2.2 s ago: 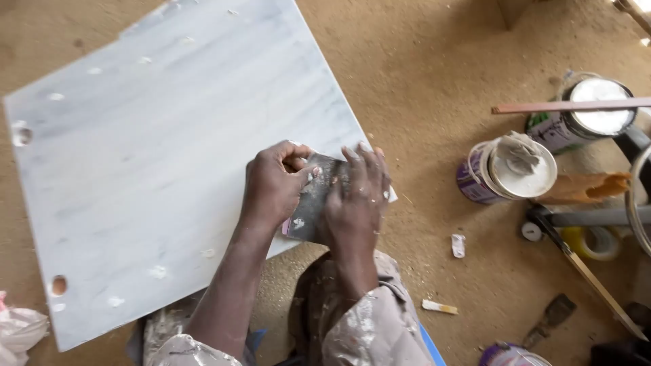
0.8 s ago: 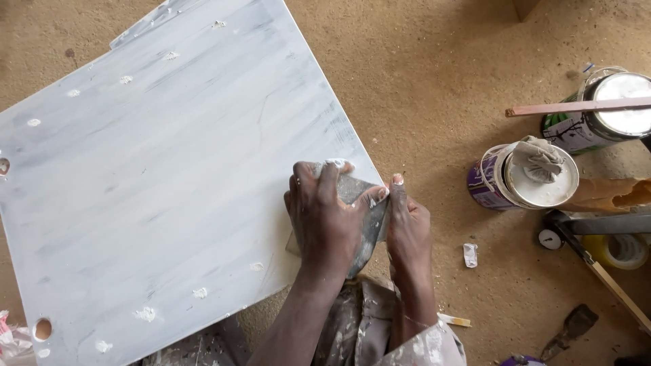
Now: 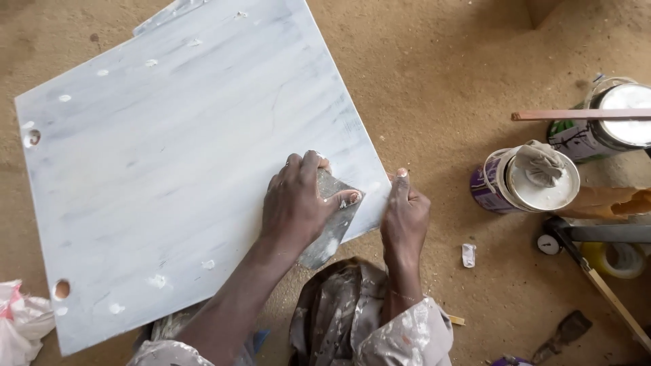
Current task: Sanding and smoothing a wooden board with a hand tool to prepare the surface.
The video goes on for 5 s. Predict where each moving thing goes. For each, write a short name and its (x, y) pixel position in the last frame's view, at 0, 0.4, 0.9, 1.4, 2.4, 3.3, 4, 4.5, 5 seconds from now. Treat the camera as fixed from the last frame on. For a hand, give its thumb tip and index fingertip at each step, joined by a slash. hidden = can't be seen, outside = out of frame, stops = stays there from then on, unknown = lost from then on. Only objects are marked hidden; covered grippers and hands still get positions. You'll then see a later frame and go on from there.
grey sandpaper sheet: (328, 216) (339, 206) (339, 207) (356, 196) (356, 195) (265, 233) (245, 225) (266, 221) (256, 228)
white painted wooden board: (193, 158) (181, 161) (191, 165) (192, 146) (201, 155) (189, 174) stops
left hand: (355, 198)/(322, 172) (366, 180)/(335, 155) (366, 185)/(334, 158) (383, 171)/(347, 145) (389, 174)/(355, 144) (272, 202)/(263, 186) (299, 230)/(292, 219) (303, 248)/(311, 223) (288, 251)/(304, 224)
right hand: (400, 179)/(377, 203) (393, 177)/(369, 205) (395, 177)/(373, 196) (393, 174)/(379, 202) (397, 172)/(380, 201) (368, 207)/(379, 196) (340, 205)/(317, 187) (341, 205)/(336, 209) (335, 207)/(325, 213)

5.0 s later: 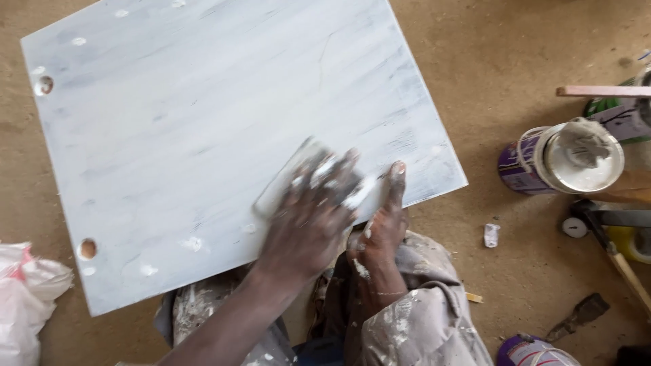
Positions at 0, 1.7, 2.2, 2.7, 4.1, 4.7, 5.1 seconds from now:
grey sandpaper sheet: (308, 188) (279, 204) (274, 189) (309, 190) (261, 233) (307, 203) (316, 199)
white painted wooden board: (239, 127) (236, 125) (237, 122) (188, 67) (239, 117) (239, 113) (250, 111)
left hand: (342, 214)/(362, 187) (325, 227)/(337, 199) (342, 199)/(349, 180) (338, 222)/(348, 193) (268, 278)/(269, 250) (314, 248)/(325, 207) (317, 243)/(326, 206)
right hand: (398, 170)/(378, 177) (424, 167)/(393, 143) (447, 212)/(419, 186) (419, 152)/(401, 119) (416, 195)/(363, 170) (389, 168)/(362, 180) (389, 176)/(392, 164)

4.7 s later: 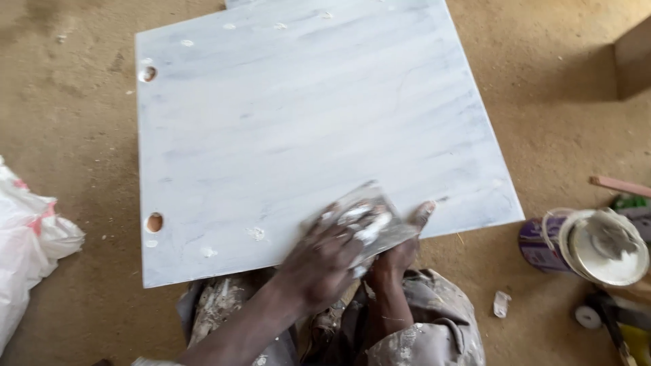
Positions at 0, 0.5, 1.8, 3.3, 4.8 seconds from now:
grey sandpaper sheet: (361, 224) (370, 222) (353, 210) (352, 203) (357, 202)
white painted wooden board: (310, 130) (317, 131) (315, 143) (310, 137) (302, 144)
left hand: (357, 266)/(378, 231) (362, 263)/(377, 231) (355, 245)/(380, 231) (349, 238)/(365, 240) (355, 237)/(379, 233)
right hand: (434, 211)/(404, 216) (433, 218)/(433, 208) (412, 243)/(428, 213) (406, 232)/(424, 210) (416, 224)/(427, 208)

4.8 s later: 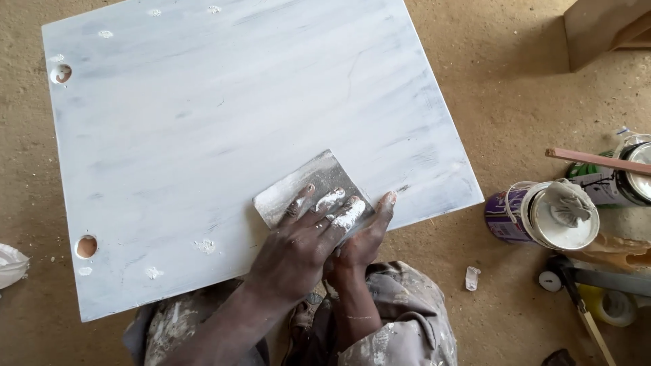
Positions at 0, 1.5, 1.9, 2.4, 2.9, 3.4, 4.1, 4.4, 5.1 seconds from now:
grey sandpaper sheet: (313, 198) (307, 197) (304, 199) (281, 219) (313, 199) (273, 226) (262, 188) (298, 184) (325, 176)
white painted wooden board: (252, 137) (264, 129) (261, 128) (271, 123) (272, 131) (274, 120) (267, 121) (273, 124) (272, 131)
left hand: (313, 236)/(338, 229) (320, 231)/(335, 234) (307, 233)/(324, 238) (297, 251)/(311, 258) (331, 235)/(336, 236) (292, 254)/(302, 253) (279, 208)/(294, 202) (284, 194)/(290, 179) (321, 222)/(330, 221)
right hand: (381, 213)/(392, 195) (394, 204)/(390, 196) (383, 193)/(390, 189) (391, 190)/(400, 185) (383, 188)/(389, 180) (393, 185)/(389, 184) (385, 183)/(378, 189) (394, 185)/(384, 189) (391, 178)/(368, 185)

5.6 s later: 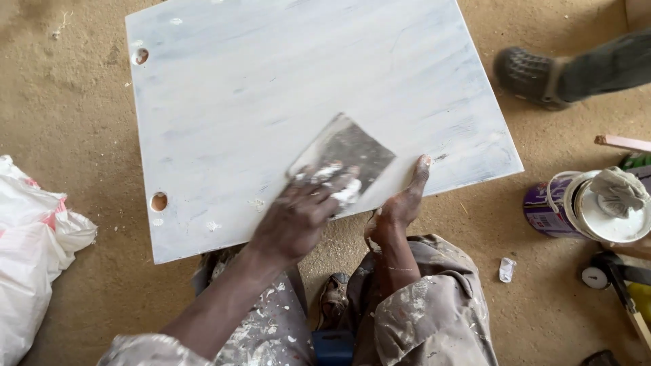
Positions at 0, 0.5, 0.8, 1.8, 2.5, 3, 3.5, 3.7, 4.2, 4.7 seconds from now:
grey sandpaper sheet: (341, 163) (333, 159) (327, 159) (281, 169) (292, 183) (287, 188) (287, 167) (290, 183) (290, 183) (310, 174)
white painted wooden board: (310, 102) (300, 111) (302, 112) (302, 105) (313, 102) (304, 106) (312, 101) (310, 101) (304, 105) (315, 103)
left hand: (333, 207)/(346, 206) (342, 201)/(351, 204) (317, 199)/(337, 204) (295, 202)/(291, 195) (293, 221)/(304, 224) (301, 226)/(309, 221) (302, 194)/(306, 193) (313, 211)/(322, 213) (300, 222)/(310, 224) (316, 208)/(334, 209)
right hand: (426, 163)/(406, 162) (408, 188)/(414, 177) (415, 178)/(413, 174) (431, 162)/(425, 171) (351, 183)/(341, 201) (347, 183)/(346, 200) (358, 176)/(353, 180) (352, 174)/(353, 172) (361, 188)/(355, 191) (365, 183)/(359, 179)

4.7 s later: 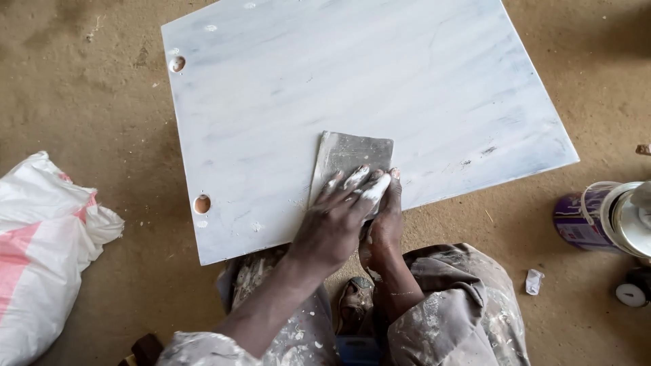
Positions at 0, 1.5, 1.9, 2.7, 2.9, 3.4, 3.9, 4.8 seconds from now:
grey sandpaper sheet: (351, 173) (335, 183) (354, 169) (353, 163) (330, 175) (282, 157) (325, 161) (352, 162)
left hand: (357, 207)/(373, 209) (332, 224)/(351, 220) (332, 219)/(358, 211) (352, 206)/(360, 203) (325, 216)/(335, 215) (304, 192)/(307, 189) (331, 208)/(339, 209) (366, 201)/(374, 198)
right hand: (402, 183)/(393, 179) (402, 180)/(393, 176) (389, 197)/(387, 178) (397, 187)/(392, 180) (400, 180)/(385, 185) (400, 184)/(393, 186) (400, 173)/(384, 179) (399, 176)/(378, 189)

